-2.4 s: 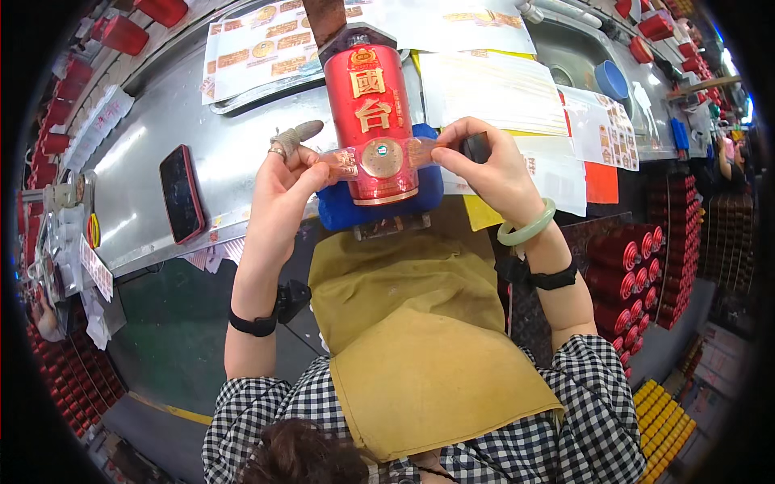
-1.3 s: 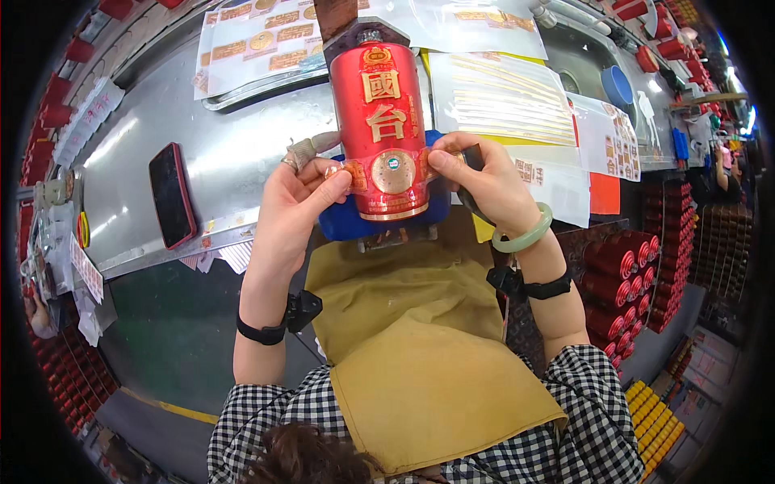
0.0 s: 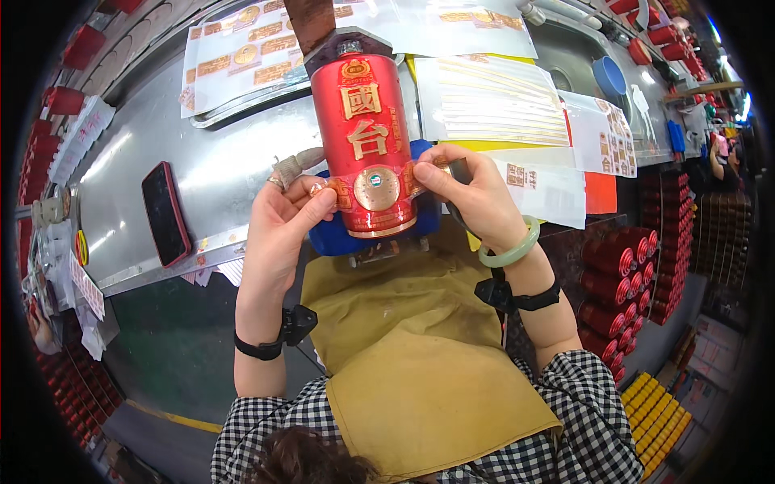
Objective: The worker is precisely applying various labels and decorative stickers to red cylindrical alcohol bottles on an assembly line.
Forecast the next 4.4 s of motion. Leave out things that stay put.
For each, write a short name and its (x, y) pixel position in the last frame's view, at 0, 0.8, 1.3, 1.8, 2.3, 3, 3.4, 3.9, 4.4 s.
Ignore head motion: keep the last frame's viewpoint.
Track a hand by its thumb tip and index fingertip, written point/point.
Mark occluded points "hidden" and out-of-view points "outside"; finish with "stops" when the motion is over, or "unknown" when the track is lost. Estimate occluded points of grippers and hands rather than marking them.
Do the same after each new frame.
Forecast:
red bottle with gold characters: (366, 140) (366, 140) (370, 137) (366, 138) (376, 135) (391, 131) (392, 132) (369, 139) (355, 140)
gold label strip with round emblem: (377, 188) (388, 186) (380, 183) (360, 187) (375, 185) (390, 179) (390, 181) (370, 191) (356, 195)
dark green scraper: (459, 173) (493, 173) (483, 173) (472, 174) (461, 174) (468, 173) (473, 173) (454, 177) (416, 202)
left hand: (329, 191)/(319, 153) (320, 186)/(299, 148) (395, 241)/(353, 180) (388, 216)/(313, 144) (389, 217)/(335, 138) (369, 179)/(344, 125) (367, 182)/(343, 127) (355, 193)/(323, 137) (348, 192)/(314, 133)
right hand: (415, 171)/(411, 173) (433, 182)/(459, 136) (383, 221)/(419, 119) (379, 241)/(399, 132) (410, 177)/(422, 127) unknown

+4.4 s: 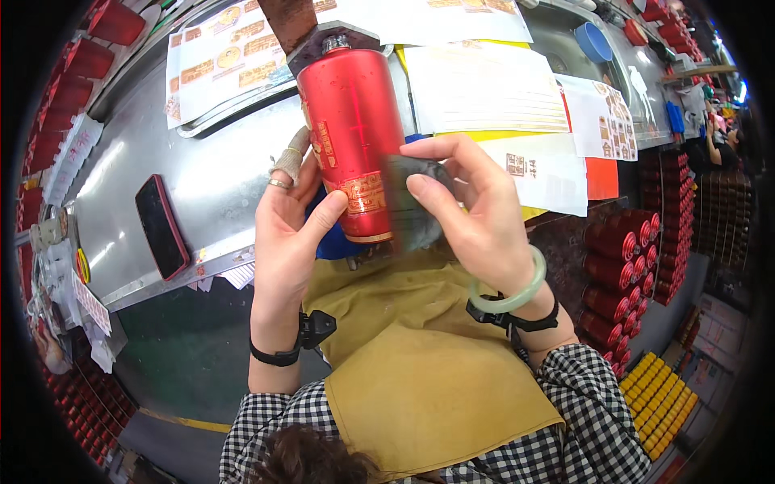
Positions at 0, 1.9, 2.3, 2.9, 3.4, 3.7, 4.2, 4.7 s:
gold label strip with round emblem: (356, 195) (359, 190) (354, 188) (351, 186) (361, 184) (362, 185) (346, 186) (367, 180)
dark green scraper: (415, 202) (410, 99) (392, 158) (442, 169) (427, 163) (377, 241) (361, 200) (412, 187)
left hand: (347, 193)/(313, 133) (392, 217)/(321, 152) (386, 223)/(316, 173) (373, 200)/(314, 127) (311, 184)/(302, 134) (386, 225)/(323, 143) (383, 214)/(315, 146) (355, 199)/(309, 140)
right hand: (419, 181)/(412, 158) (416, 115)/(410, 96) (416, 155)/(404, 143) (395, 180)/(406, 152) (433, 164)/(433, 120) (421, 254)/(393, 237) (393, 192)/(363, 181) (419, 171)/(409, 144)

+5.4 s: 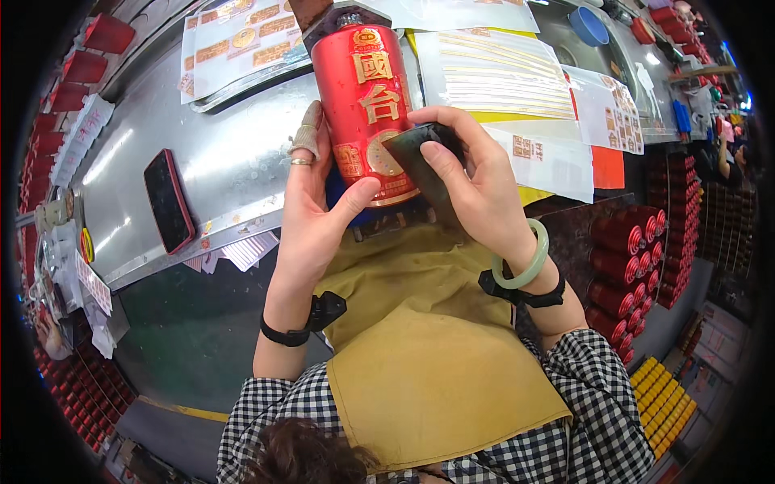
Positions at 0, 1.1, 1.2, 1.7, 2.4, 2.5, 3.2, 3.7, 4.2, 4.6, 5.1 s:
dark green scraper: (423, 162) (467, 144) (451, 141) (443, 139) (441, 140) (442, 140) (444, 142) (449, 137) stops
left hand: (375, 178)/(322, 110) (373, 188)/(316, 118) (340, 164)/(311, 110) (347, 159)/(323, 101) (343, 159)/(320, 103) (343, 160)/(320, 103) (348, 171)/(319, 123) (348, 169)/(325, 119) (332, 162)/(315, 125) (334, 160)/(316, 123) (318, 151)/(297, 111)
right hand: (427, 150)/(417, 125) (432, 141)/(439, 124) (397, 154)/(418, 133) (391, 159)/(412, 133) (387, 164)/(411, 135) (387, 164)/(411, 135) (393, 158)/(410, 134) (406, 149)/(408, 134) (403, 150)/(408, 138) (405, 148)/(409, 136) (397, 149)/(410, 136)

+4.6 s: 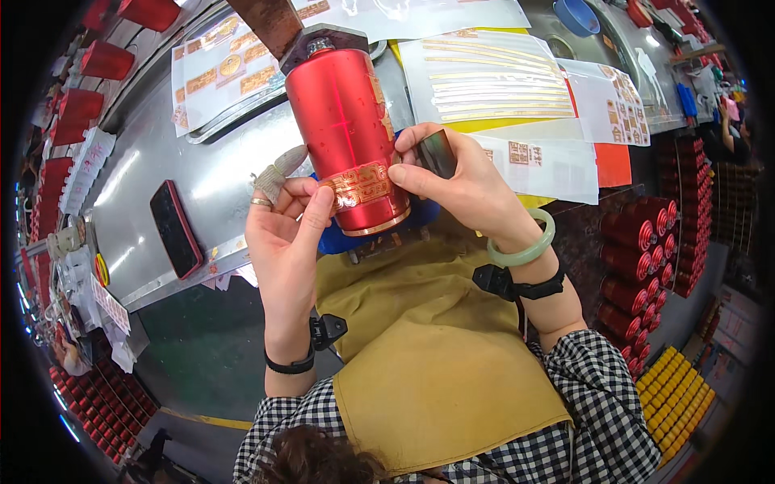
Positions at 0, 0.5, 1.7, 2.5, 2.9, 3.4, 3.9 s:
dark green scraper: (436, 154) (435, 153) (431, 151) (429, 152) (428, 151) (421, 147) (438, 140)
left hand: (322, 189)/(303, 151) (306, 180)/(284, 140) (313, 171)/(301, 131) (320, 181)/(310, 138) (335, 185)/(320, 146) (318, 182)/(312, 147) (383, 224)/(323, 159)
right hand: (390, 171)/(396, 155) (383, 172)/(398, 155) (372, 174)/(403, 154) (365, 178)/(408, 155) (368, 171)/(404, 156) (366, 159)/(392, 154) (408, 126)/(391, 153)

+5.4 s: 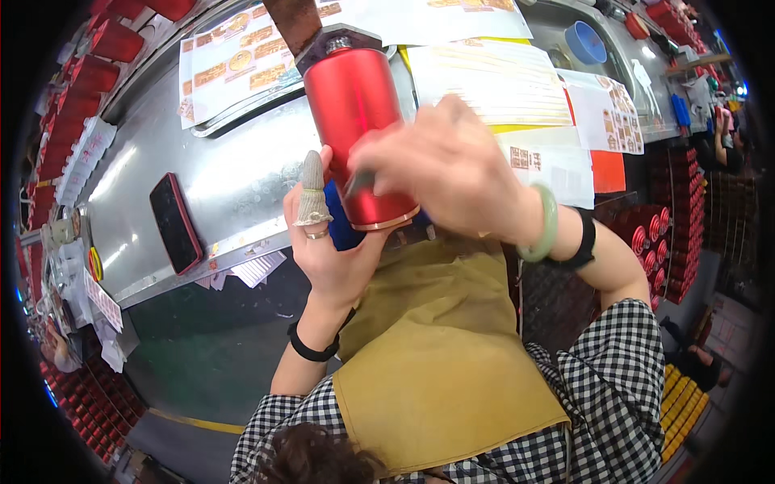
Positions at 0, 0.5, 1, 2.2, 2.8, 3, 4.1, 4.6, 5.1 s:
red bottle with gold characters: (361, 133) (363, 136) (362, 136) (358, 137) (363, 136) (361, 136) (357, 134) (350, 134) (385, 116)
gold label strip with round emblem: hidden (392, 172) (394, 174) (372, 177) (376, 176) (375, 176) (370, 175) (370, 175) (415, 158)
dark green scraper: (361, 183) (416, 87) (444, 123) (448, 189) (444, 200) (446, 203) (423, 192) (370, 225) (475, 85)
left hand: (391, 207)/(317, 151) (390, 219)/(332, 157) (409, 217)/(340, 152) (364, 216)/(344, 192) (355, 211)/(306, 152) (346, 194)/(313, 147) (366, 227)/(354, 200) (403, 266)/(314, 177) (429, 206)/(407, 151)
right hand: (399, 175)/(379, 168) (419, 97)/(416, 72) (444, 124)/(448, 95) (449, 173)/(457, 146) (449, 180)/(457, 165) (450, 180)/(456, 166) (454, 201)/(441, 193) (396, 221)/(376, 203) (490, 75)/(475, 53)

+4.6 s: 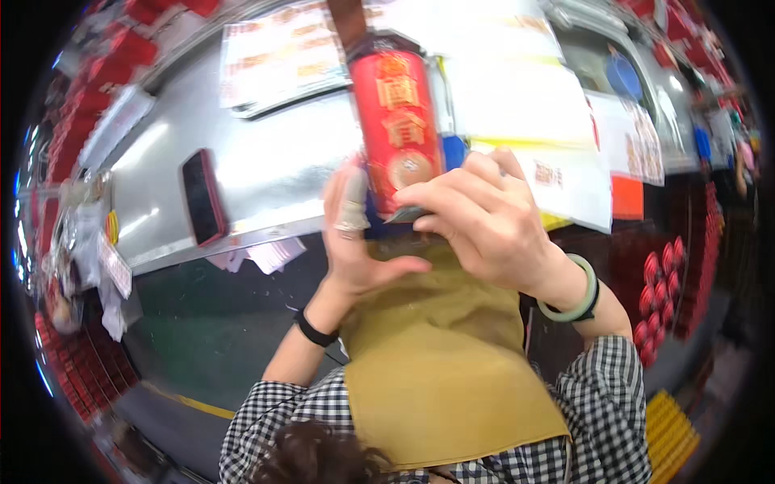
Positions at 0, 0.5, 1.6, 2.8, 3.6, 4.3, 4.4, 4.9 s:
red bottle with gold characters: (398, 129) (430, 120) (396, 119) (401, 131) (405, 136) (404, 139) (403, 137) (403, 126)
gold label strip with round emblem: (411, 171) (453, 162) (390, 168) (396, 175) stops
dark green scraper: (407, 214) (517, 101) hidden hidden (438, 94) (407, 69) hidden hidden
left hand: (428, 262)/(358, 165) (461, 210)/(448, 154) (415, 203)/(353, 147) (411, 200)/(358, 140) (422, 206)/(364, 143) (423, 211)/(381, 155) (418, 209)/(378, 156) (413, 205)/(381, 154)
right hand: (431, 215)/(416, 194) (531, 94)/(520, 72) (418, 205)/(404, 198) (432, 211)/(426, 210) (446, 117)/(444, 99) (425, 96)/(421, 78) (426, 96)/(420, 83) (426, 198)/(416, 188)

